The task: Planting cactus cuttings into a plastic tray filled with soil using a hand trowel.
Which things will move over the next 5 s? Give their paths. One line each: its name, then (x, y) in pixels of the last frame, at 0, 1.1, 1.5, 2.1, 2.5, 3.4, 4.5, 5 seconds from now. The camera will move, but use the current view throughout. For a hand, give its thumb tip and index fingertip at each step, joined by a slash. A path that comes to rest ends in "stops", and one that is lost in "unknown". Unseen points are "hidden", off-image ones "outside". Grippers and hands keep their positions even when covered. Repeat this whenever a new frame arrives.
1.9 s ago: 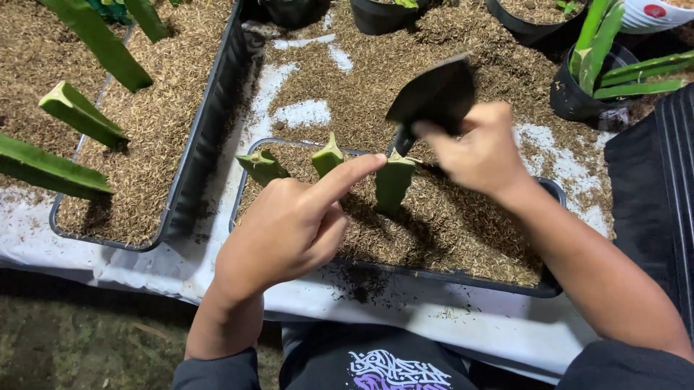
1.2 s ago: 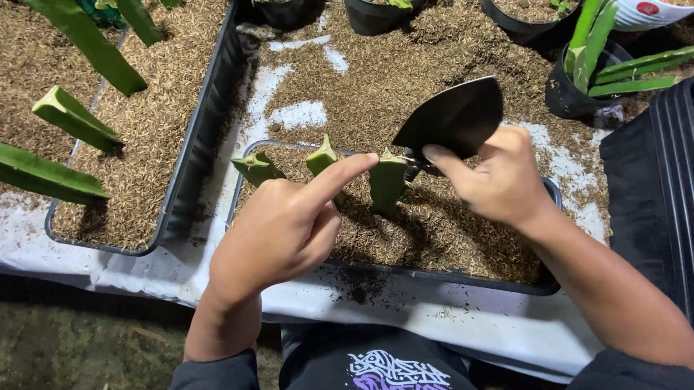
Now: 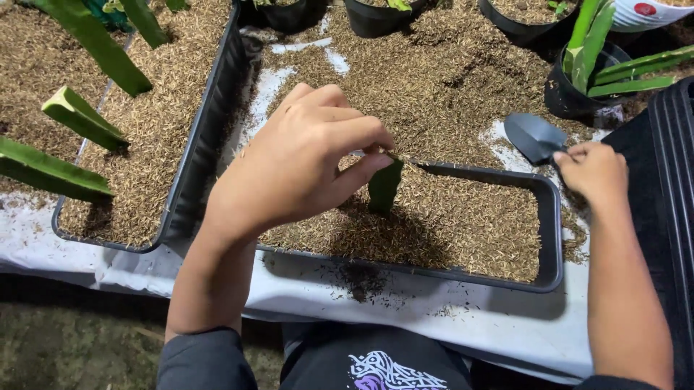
black hand trowel: (548, 146) (538, 189) (469, 245) (454, 240) (518, 240) (492, 210) (421, 246) (413, 233)
left hand: (389, 163)/(380, 153) (384, 167)/(367, 159) (388, 163)/(356, 167) (391, 164)/(359, 163) (393, 169)/(361, 163) (366, 200)/(372, 177) (365, 196)/(367, 198) (364, 196)/(365, 196)
right hand: (554, 153)/(563, 154) (566, 208)/(567, 194) (503, 257)/(496, 248) (474, 247)/(495, 243) (567, 253)/(558, 225) (444, 209)/(440, 196) (417, 246)/(405, 240) (412, 232)/(401, 223)

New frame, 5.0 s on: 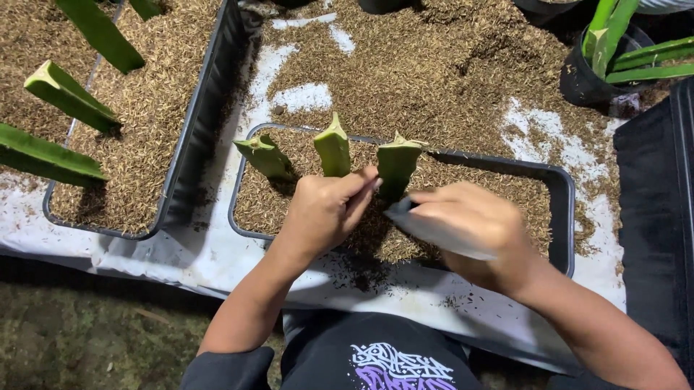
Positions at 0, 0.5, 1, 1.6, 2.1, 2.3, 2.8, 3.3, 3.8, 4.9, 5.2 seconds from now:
black hand trowel: (428, 227) (512, 218) (600, 235) (591, 208) (454, 230) (457, 217) (499, 151) (480, 66) (554, 45) (538, 96) (496, 135)
narrow black plastic tray with soil and three cactus cuttings: (401, 204) (401, 204) (403, 206) (423, 196) stops
left hand: (374, 186)/(375, 185) (323, 195)/(334, 181) (190, 157)/(213, 134) (227, 133)/(258, 121) (290, 71)/(321, 114) (284, 70)/(322, 111) (276, 68)/(323, 109) (276, 66)/(321, 106) (276, 66)/(323, 108) stops
right hand: (428, 227)/(415, 216) (466, 211)/(454, 207) (627, 242)/(595, 208) (603, 213)/(604, 201) (453, 230)/(434, 218) (453, 218)/(431, 206) (488, 163)/(482, 154) (447, 106)/(437, 103) (577, 66)/(580, 49) (562, 117)/(557, 104) (526, 152)/(513, 138)

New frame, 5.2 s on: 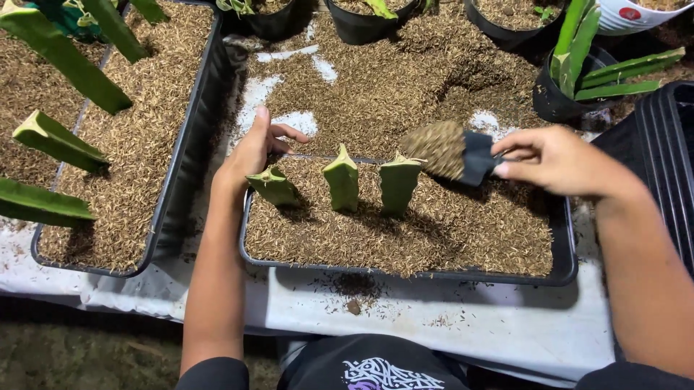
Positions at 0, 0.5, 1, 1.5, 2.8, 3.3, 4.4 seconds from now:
black hand trowel: (472, 157) (468, 136) (435, 188) (444, 178) (500, 112) (492, 123) (442, 251)
left hand: (260, 105)/(306, 142) (260, 106)/(305, 142) (257, 106)/(305, 141) (260, 106)/(306, 140) (261, 105)/(306, 139) (263, 106)/(307, 140) (329, 159)/(367, 132)
right hand: (501, 173)/(489, 159) (503, 162)/(496, 119) (469, 201)/(435, 191) (483, 188)/(450, 180) (528, 136)/(518, 118) (513, 136)/(505, 122) (478, 262)/(458, 250)

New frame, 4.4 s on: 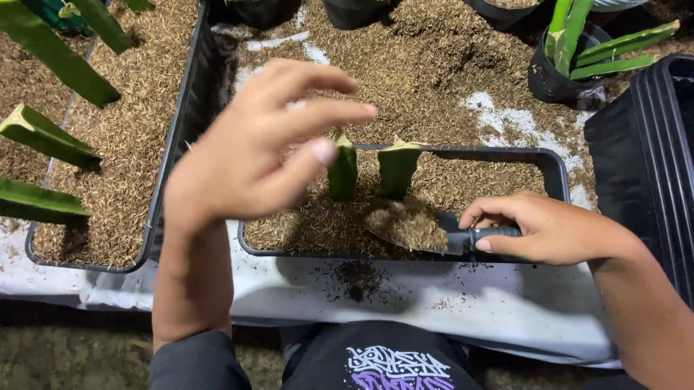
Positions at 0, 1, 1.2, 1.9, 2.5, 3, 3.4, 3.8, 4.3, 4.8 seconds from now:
black hand trowel: (442, 235) (420, 231) (417, 233) (415, 236) (411, 235) (413, 232) (461, 233) (521, 112) (483, 91) (438, 132)
left hand: (328, 141)/(366, 112) (364, 190)/(421, 137) (367, 193)/(426, 137) (365, 194)/(420, 134) (355, 193)/(414, 131) (166, 117)/(205, 74) (192, 111)/(242, 113) (233, 114)/(274, 138) (228, 116)/(262, 138) (228, 115)/(262, 138)
right hand: (479, 244)/(459, 234) (461, 247)/(437, 225) (456, 249)/(431, 227) (455, 247)/(425, 228) (455, 244)/(427, 227) (457, 245)/(427, 224) (512, 252)/(482, 224) (553, 129)/(548, 127) (513, 105)/(505, 95) (473, 138)/(455, 122)

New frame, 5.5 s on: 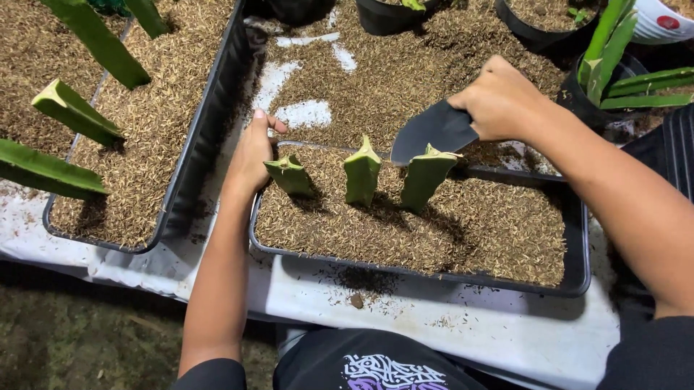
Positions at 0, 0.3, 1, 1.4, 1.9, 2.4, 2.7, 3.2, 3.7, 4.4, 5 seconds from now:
black hand trowel: (437, 130) (403, 151) (405, 149) (417, 119) (432, 149) (532, 173) (521, 251) (461, 253) (421, 250) (389, 259) (466, 257)
right hand: (464, 115)/(476, 129) (414, 124)/(418, 138) (415, 122)/(422, 129) (464, 162)/(434, 140) (478, 193)/(452, 171) (529, 218)/(503, 185) (520, 281)/(501, 254) (481, 263)/(447, 248) (464, 268)/(435, 250) (448, 266)/(419, 245) (498, 268)/(472, 251)

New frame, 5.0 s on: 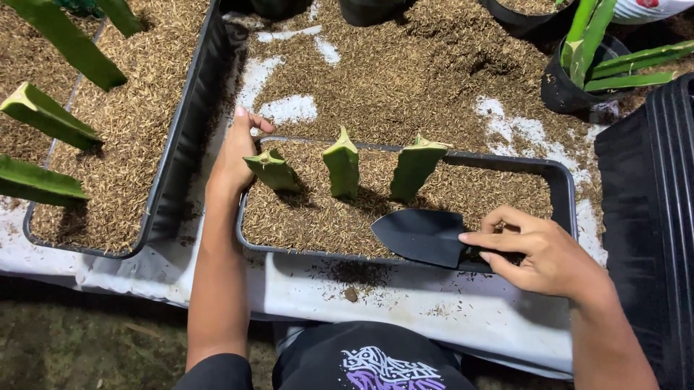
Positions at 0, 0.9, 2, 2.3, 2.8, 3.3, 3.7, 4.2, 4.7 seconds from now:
black hand trowel: (434, 238) (629, 161) (569, 193) stops
narrow black plastic tray with soil and three cactus cuttings: (407, 206) (407, 206) (376, 206) (368, 208) stops
left hand: (237, 106)/(271, 136) (235, 104)/(269, 132) (197, 109)/(246, 133) (189, 111)/(241, 134) (188, 111)/(246, 131) stops
right hand: (486, 255)/(461, 239) (612, 214)/(623, 188) (538, 217)/(525, 216) (525, 211)/(530, 195) (420, 223)/(407, 221) (425, 223)/(413, 219) (423, 226)/(404, 216) (423, 222)/(417, 219) (421, 227)/(406, 222)

